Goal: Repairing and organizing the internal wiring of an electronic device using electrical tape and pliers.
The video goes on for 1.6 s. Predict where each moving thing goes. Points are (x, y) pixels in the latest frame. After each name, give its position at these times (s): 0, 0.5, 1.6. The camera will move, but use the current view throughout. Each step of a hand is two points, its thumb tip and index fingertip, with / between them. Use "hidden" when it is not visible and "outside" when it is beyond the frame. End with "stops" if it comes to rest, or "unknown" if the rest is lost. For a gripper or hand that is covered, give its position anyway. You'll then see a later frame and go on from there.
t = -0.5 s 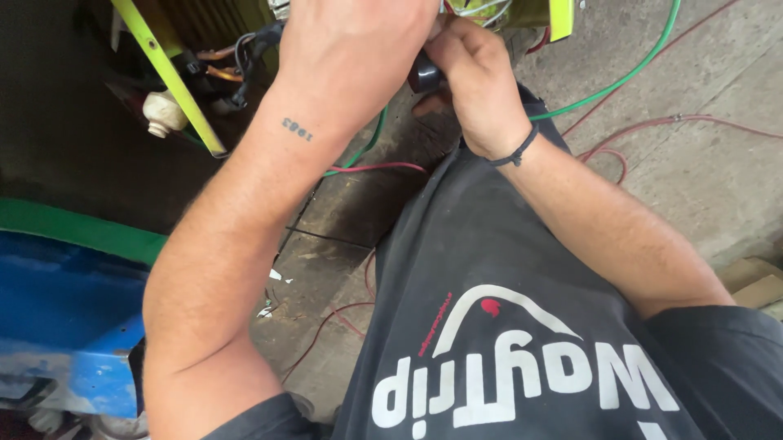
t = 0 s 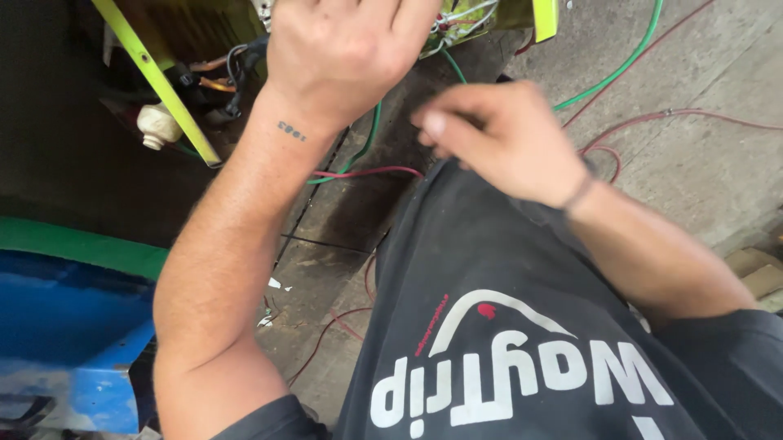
bundle of electrical wires: (438, 27) outside outside
left hand: outside/(401, 26) outside outside
right hand: (438, 100)/(424, 114) outside outside

